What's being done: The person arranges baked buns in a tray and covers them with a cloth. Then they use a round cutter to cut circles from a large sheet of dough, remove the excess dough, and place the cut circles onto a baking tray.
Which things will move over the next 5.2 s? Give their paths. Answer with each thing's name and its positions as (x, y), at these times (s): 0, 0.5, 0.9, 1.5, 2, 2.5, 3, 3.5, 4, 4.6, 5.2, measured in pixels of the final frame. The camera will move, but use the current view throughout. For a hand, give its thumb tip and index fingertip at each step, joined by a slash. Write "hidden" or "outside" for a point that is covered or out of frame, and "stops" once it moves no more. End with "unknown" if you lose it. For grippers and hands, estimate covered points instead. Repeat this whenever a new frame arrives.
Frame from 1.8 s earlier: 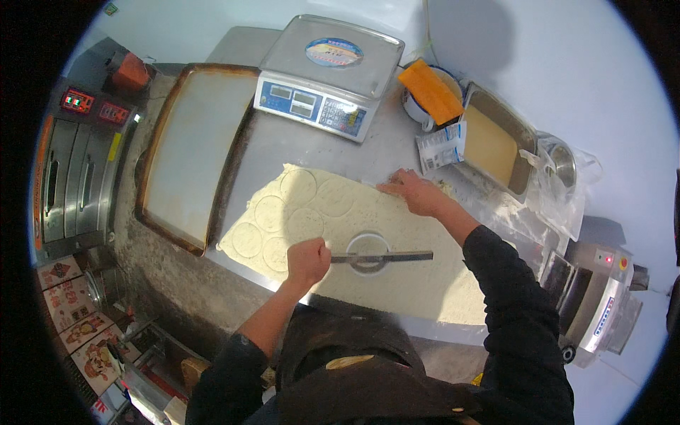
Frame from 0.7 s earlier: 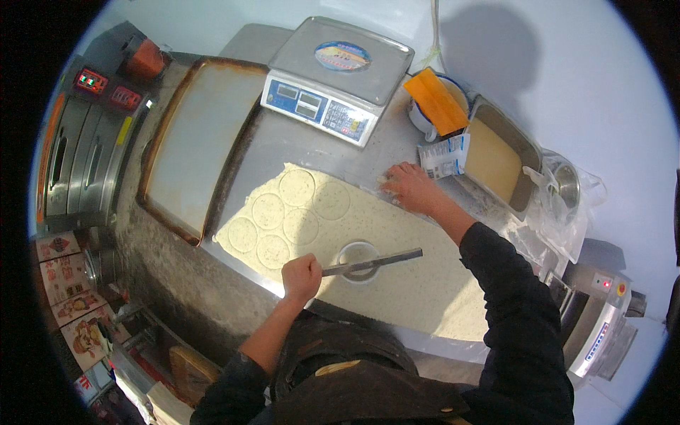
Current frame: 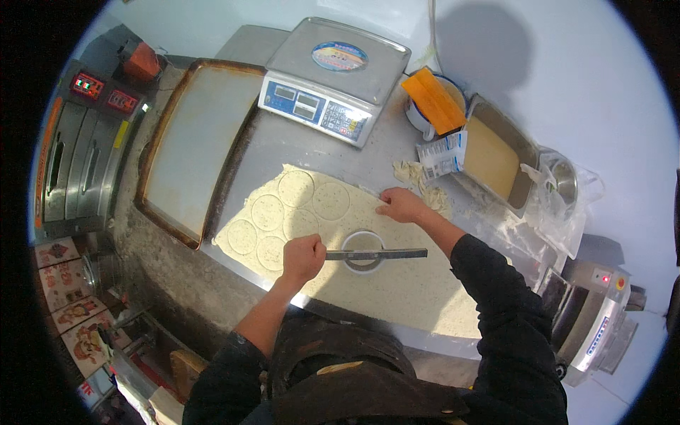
round dough cutter with metal bar handle: (362, 253) (364, 224) (368, 215) (367, 211) (340, 246) (343, 241) (343, 244) (319, 277) (317, 271) (333, 286) (399, 230)
left hand: (320, 242)/(316, 248) (324, 217)/(320, 223) (327, 205)/(323, 215) (330, 206)/(325, 213) (299, 243)/(296, 249) (302, 237)/(300, 243) (304, 238)/(300, 242) (280, 277)/(278, 281) (279, 270)/(277, 275) (298, 286)/(295, 290) (362, 223)/(355, 235)
right hand: (379, 213)/(386, 203) (402, 196)/(405, 197) (396, 213)/(400, 212) (401, 203)/(406, 214) (373, 228)/(379, 235) (375, 224)/(381, 231) (374, 232)/(381, 239) (348, 260)/(356, 266) (338, 257)/(348, 262) (361, 273)/(370, 278) (428, 215)/(432, 221)

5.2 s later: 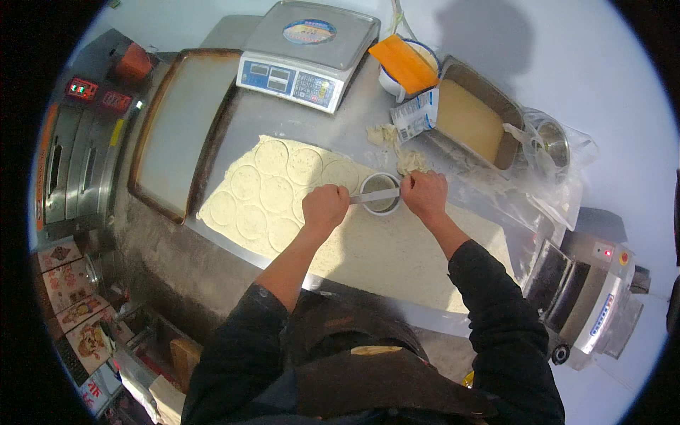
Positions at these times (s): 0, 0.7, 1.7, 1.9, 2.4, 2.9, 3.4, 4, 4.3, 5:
round dough cutter with metal bar handle: (379, 194) (379, 196) (352, 225) (353, 223) (353, 225) (330, 255) (328, 253) (363, 256) (415, 211) (411, 210)
left hand: (341, 188)/(335, 202) (338, 185)/(333, 197) (313, 224)/(311, 233) (315, 221)/(312, 229) (317, 223)/(314, 230) (296, 257)/(293, 263) (301, 256)/(297, 264) (336, 257)/(330, 264) (387, 208)/(380, 218) (384, 207)/(375, 216)
right hand: (408, 178)/(413, 185) (407, 181)/(411, 188) (378, 205)/(385, 213) (379, 204)/(386, 211) (378, 207)/(385, 212) (355, 237)/(362, 243) (345, 238)/(357, 243) (385, 239)/(395, 244) (441, 195)/(446, 201) (435, 193)/(440, 199)

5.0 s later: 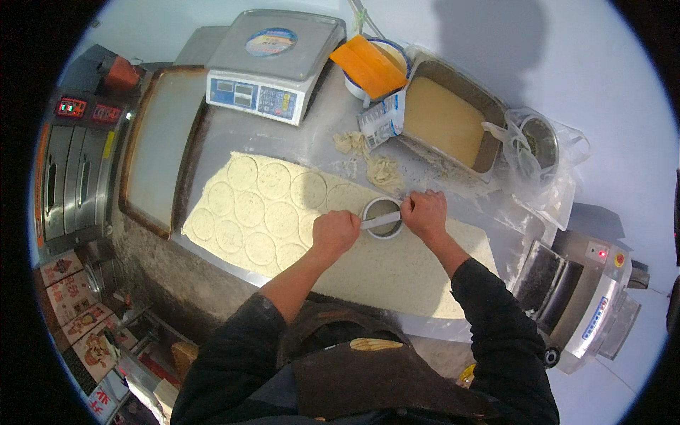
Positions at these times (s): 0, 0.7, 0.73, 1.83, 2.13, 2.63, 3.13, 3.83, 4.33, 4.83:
round dough cutter with metal bar handle: (382, 218) (379, 214) (378, 220) (355, 241) (354, 244) (350, 271) (330, 274) (338, 275) (418, 232) (413, 226)
left hand: (354, 216)/(347, 226) (353, 218)/(345, 227) (353, 218)/(346, 226) (326, 242)/(322, 250) (326, 248)/(321, 256) (322, 278)/(319, 283) (303, 279)/(302, 284) (315, 283)/(314, 287) (390, 231)/(382, 237) (385, 227)/(378, 235)
right hand: (408, 200)/(413, 205) (406, 205)/(409, 209) (406, 205)/(410, 210) (379, 222)/(386, 227) (377, 231)/(384, 234) (371, 250)/(380, 255) (346, 252)/(355, 255) (359, 259)/(367, 264) (441, 214)/(446, 219) (435, 206)/(440, 211)

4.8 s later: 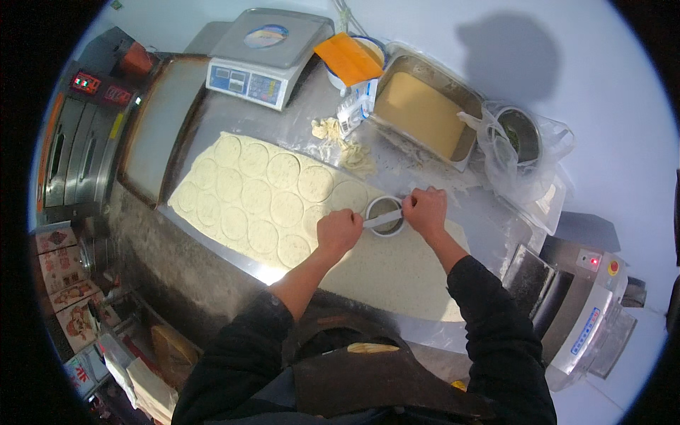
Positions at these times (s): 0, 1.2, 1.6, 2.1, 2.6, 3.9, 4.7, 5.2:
round dough cutter with metal bar handle: (385, 217) (356, 244) (359, 239) (355, 241) (334, 272) (411, 242) (411, 229) (403, 261)
left hand: (356, 215)/(350, 224) (328, 244)/(323, 250) (328, 235)/(323, 244) (327, 236)/(320, 243) (306, 274)/(303, 281) (384, 237)/(375, 241) (384, 225)/(375, 233) (375, 261)/(368, 266)
right hand: (409, 198)/(414, 203) (380, 223)/(386, 228) (382, 220)/(387, 226) (380, 224)/(385, 231) (356, 250)/(363, 256) (437, 228)/(440, 233) (434, 212)/(437, 216) (430, 241)/(435, 246)

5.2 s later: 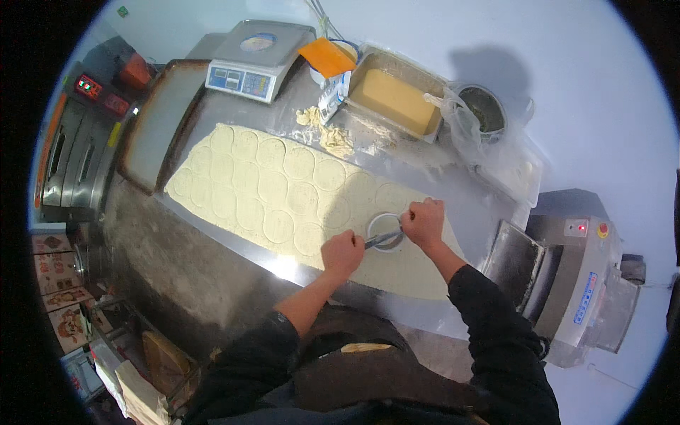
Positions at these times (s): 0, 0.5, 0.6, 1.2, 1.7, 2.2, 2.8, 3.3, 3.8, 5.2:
round dough cutter with metal bar handle: (385, 234) (369, 229) (370, 228) (365, 233) (345, 261) (347, 256) (347, 260) (417, 217) (422, 213) (400, 240)
left hand: (357, 235)/(351, 242) (342, 228)/(337, 236) (341, 226)/(336, 235) (340, 230)/(332, 238) (319, 267)/(316, 273) (323, 261)/(320, 268) (323, 268)/(320, 274) (391, 219)/(385, 227) (396, 214)/(389, 222) (374, 246)/(368, 253)
right hand: (409, 212)/(414, 217) (391, 210)/(397, 215) (391, 209)/(397, 214) (387, 217)/(394, 223) (366, 237)/(372, 242) (365, 234)/(371, 239) (364, 240)/(373, 245) (435, 196)/(440, 202) (438, 193)/(443, 199) (416, 219)/(421, 223)

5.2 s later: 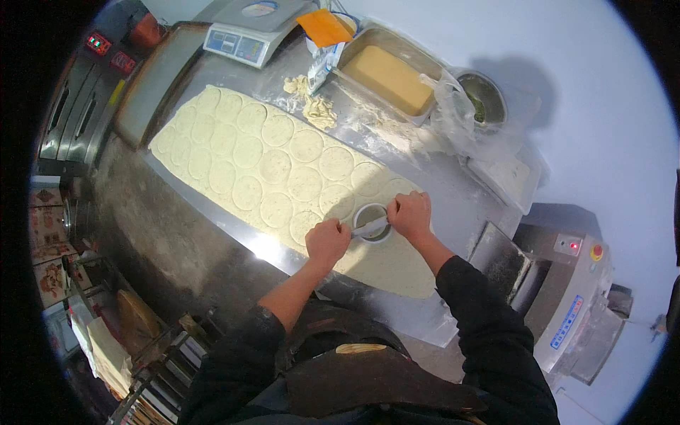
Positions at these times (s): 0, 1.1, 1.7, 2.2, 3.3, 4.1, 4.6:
round dough cutter with metal bar handle: (372, 223) (370, 239) (343, 249) (341, 250) (411, 227) (409, 229) (389, 250)
left hand: (344, 225)/(337, 232) (341, 241)/(335, 248) (315, 252)/(311, 259) (313, 257)/(309, 261) (385, 225)/(377, 232) (385, 232)/(377, 239) (360, 254)/(354, 260)
right hand: (393, 203)/(398, 208) (394, 220)/(400, 226) (363, 228)/(370, 233) (357, 232)/(365, 234) (433, 209)/(436, 215) (434, 212)/(437, 218) (411, 231)/(416, 238)

